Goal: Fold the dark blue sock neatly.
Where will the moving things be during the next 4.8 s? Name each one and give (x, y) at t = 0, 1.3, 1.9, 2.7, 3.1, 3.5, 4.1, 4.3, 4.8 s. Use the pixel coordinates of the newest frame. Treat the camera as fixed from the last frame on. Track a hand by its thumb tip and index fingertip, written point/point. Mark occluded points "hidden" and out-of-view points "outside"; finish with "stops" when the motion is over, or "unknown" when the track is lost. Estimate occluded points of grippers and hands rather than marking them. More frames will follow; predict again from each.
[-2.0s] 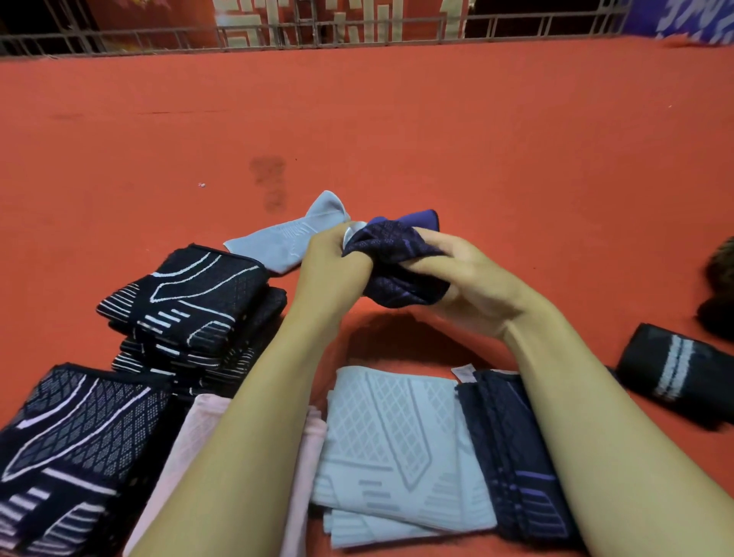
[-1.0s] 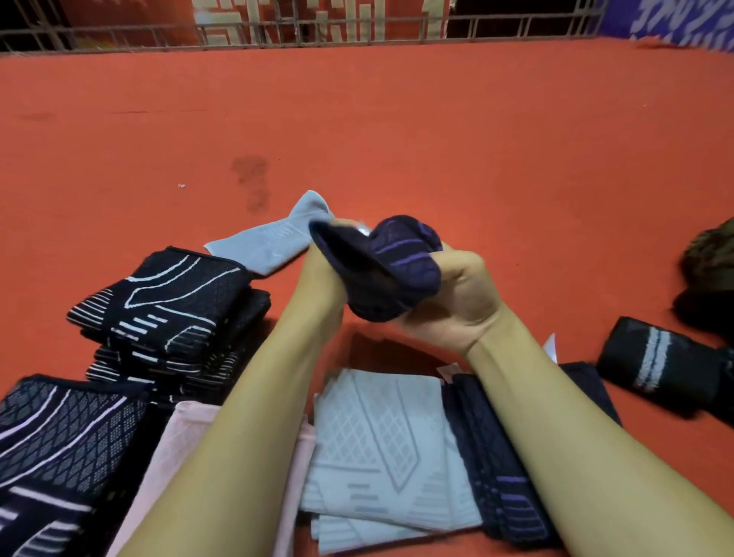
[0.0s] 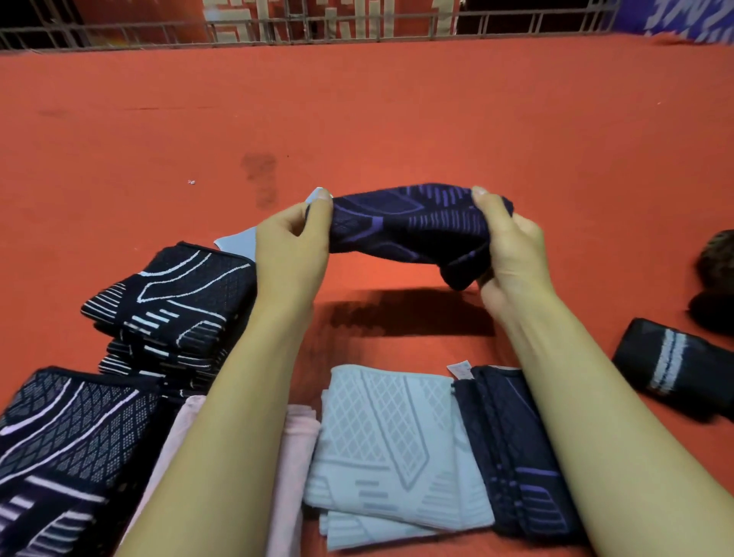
dark blue sock with purple pattern: (413, 226) (416, 239) (459, 305) (400, 265) (412, 271) (396, 276) (404, 242) (407, 224) (392, 258)
left hand: (327, 186)/(325, 239) (330, 195)/(340, 217) (444, 284)/(452, 300) (389, 250)/(386, 223) (385, 237)/(383, 202) (376, 236)/(376, 228) (378, 222)/(380, 226) (358, 208)/(362, 221) (374, 238)/(374, 213)
right hand: (469, 191)/(462, 209) (523, 195)/(535, 156) (500, 194)/(509, 171) (444, 221)/(429, 239) (440, 221)/(432, 197) (430, 239)/(420, 225) (442, 210)/(427, 224) (424, 222)/(450, 249) (427, 224)/(428, 190)

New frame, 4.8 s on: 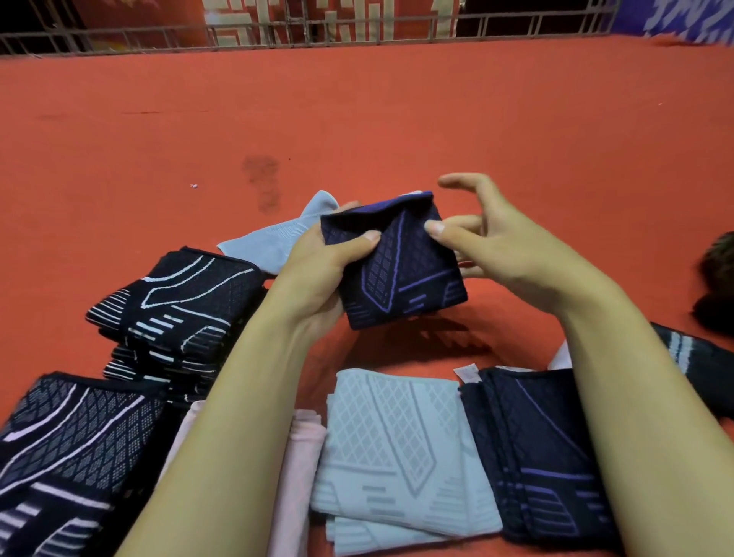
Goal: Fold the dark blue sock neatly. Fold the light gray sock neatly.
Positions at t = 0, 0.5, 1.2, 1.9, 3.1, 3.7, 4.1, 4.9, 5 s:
dark blue sock with purple pattern: (396, 262) (401, 296) (512, 342) (598, 432) (543, 439) stops
light gray sock: (275, 240) (275, 240) (275, 240) (275, 240) (290, 234) (413, 239) (407, 259) (410, 230) (415, 216)
left hand: (378, 242)/(378, 217) (391, 250)/(391, 232) (443, 288)/(455, 305) (527, 373)/(543, 391) (314, 280)/(294, 247) (371, 247)/(405, 252) (363, 260)/(377, 268) (391, 226)/(402, 231) (387, 229)/(404, 215)
right hand: (432, 228)/(432, 194) (456, 230)/(438, 252) (507, 274)/(508, 307) (566, 316)/(569, 330) (448, 311)/(462, 332) (463, 236)/(449, 255) (464, 180)/(436, 237) (423, 230)/(428, 234) (441, 209)/(433, 207)

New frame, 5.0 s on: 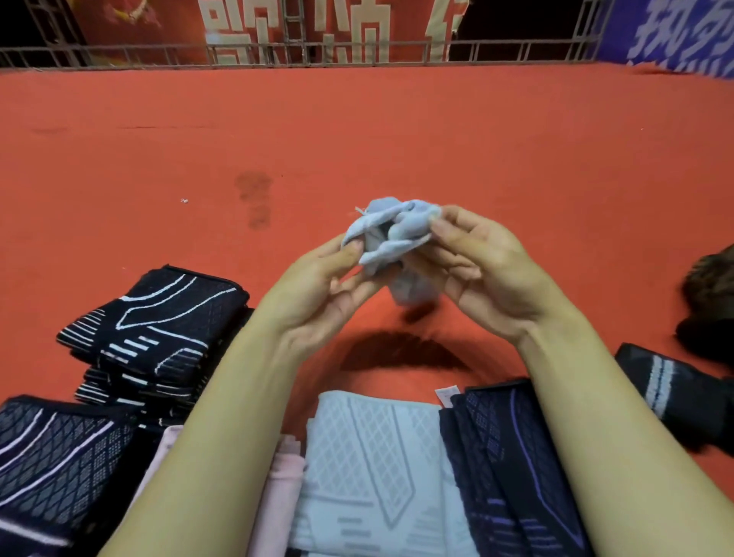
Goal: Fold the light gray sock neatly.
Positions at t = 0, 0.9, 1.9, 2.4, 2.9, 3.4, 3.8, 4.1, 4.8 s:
light gray sock: (396, 239) (409, 284) (400, 287) (404, 275) (407, 262) (426, 260) (421, 250) (415, 265) (385, 265)
left hand: (371, 250)/(388, 237) (373, 276)/(389, 268) (373, 239)/(367, 272) unknown
right hand: (424, 232)/(415, 230) (440, 284)/(413, 257) (427, 297)/(404, 293) unknown

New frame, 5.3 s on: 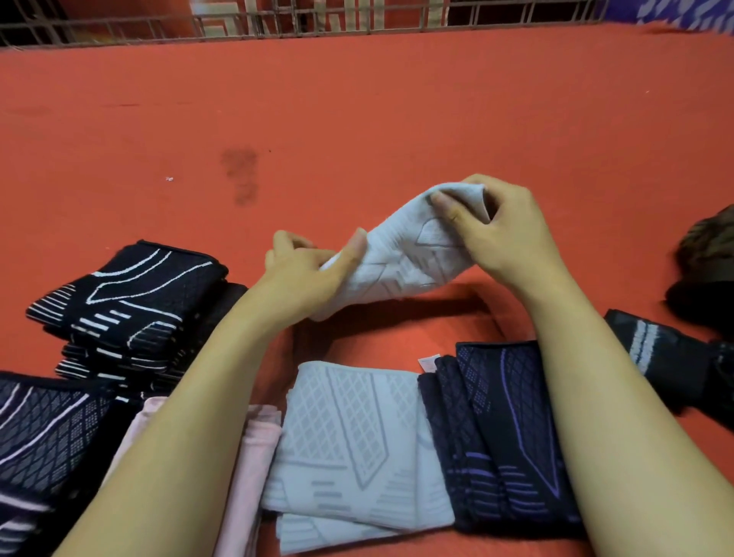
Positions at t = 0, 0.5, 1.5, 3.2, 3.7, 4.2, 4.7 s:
light gray sock: (401, 250) (408, 273) (389, 258) (343, 424) (350, 440) (351, 447) (350, 452)
left hand: (365, 240)/(343, 299) (371, 241)/(381, 267) (341, 240)/(361, 250) (329, 361)/(329, 355) (323, 389)/(313, 384) (317, 395)/(309, 381) (324, 413)/(317, 392)
right hand: (436, 197)/(435, 205) (483, 176)/(472, 197) (439, 240)/(424, 242) (359, 384)/(369, 379) (352, 395)/(366, 380) (353, 426)/(372, 392) (349, 431)/(367, 401)

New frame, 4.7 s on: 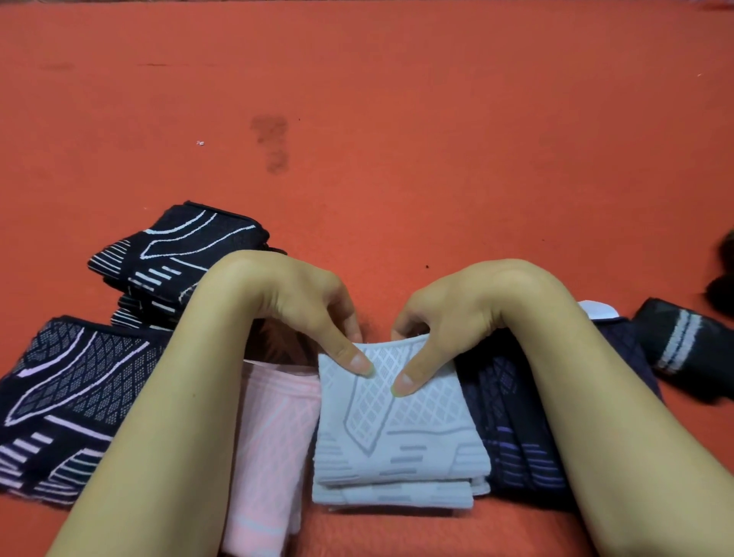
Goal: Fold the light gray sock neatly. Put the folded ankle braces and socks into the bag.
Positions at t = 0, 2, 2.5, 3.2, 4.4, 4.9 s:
light gray sock: (399, 413) (379, 333) stops
brown patterned bag with white lining: (723, 276) (723, 276) (723, 276) (723, 276) outside outside
left hand: (369, 377)/(357, 358) outside/(692, 305) outside outside/(719, 350) outside outside
right hand: (392, 395)/(406, 370) outside outside outside outside outside

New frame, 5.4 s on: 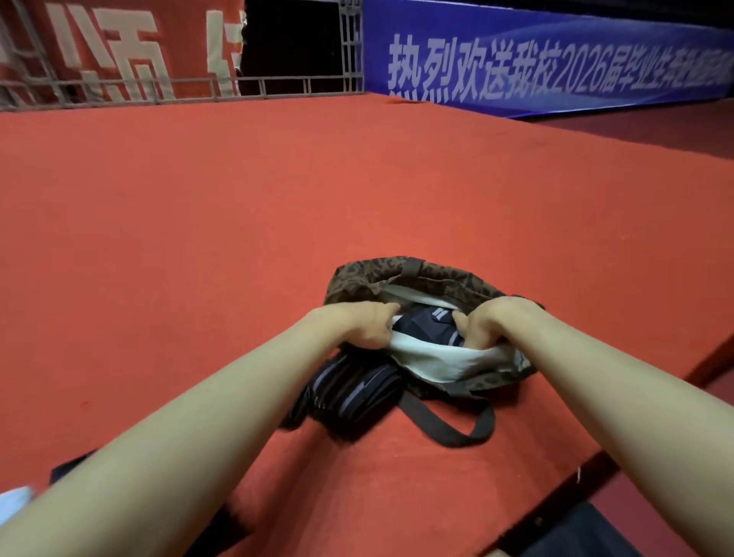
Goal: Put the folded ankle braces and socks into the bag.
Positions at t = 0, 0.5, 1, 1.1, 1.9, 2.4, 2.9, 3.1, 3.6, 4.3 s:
black ankle brace with gray stripes: (428, 326) (429, 321) (457, 326) (457, 326) (457, 326) (457, 326) (457, 326) (457, 326) (457, 326) hidden
black ankle brace with gray stripes: (356, 393) (356, 393) (356, 393) (342, 402) (338, 394) (432, 332) (502, 270) (494, 277) (463, 264) (398, 312)
black rolled wrap with two gray stripes: (298, 407) (298, 407) (298, 407) (298, 407) (263, 372) (349, 306) (407, 334) (394, 354) (380, 370) (365, 316)
left hand: (381, 333)/(389, 321) (371, 307)/(398, 313) (290, 327)/(304, 340) (285, 350)/(297, 345) (297, 359)/(275, 345) (383, 271)/(363, 287) (427, 315)/(434, 328) (419, 342)/(435, 357) (408, 348)/(422, 357) (374, 280)/(391, 264)
right hand: (460, 362)/(458, 314) (431, 327)/(453, 322) (335, 359)/(346, 360) (318, 386)/(339, 365) (323, 429)/(342, 366) (419, 365)/(420, 315) (487, 267)/(480, 264) (476, 271)/(475, 270) (443, 266)/(452, 259) (400, 342)/(388, 294)

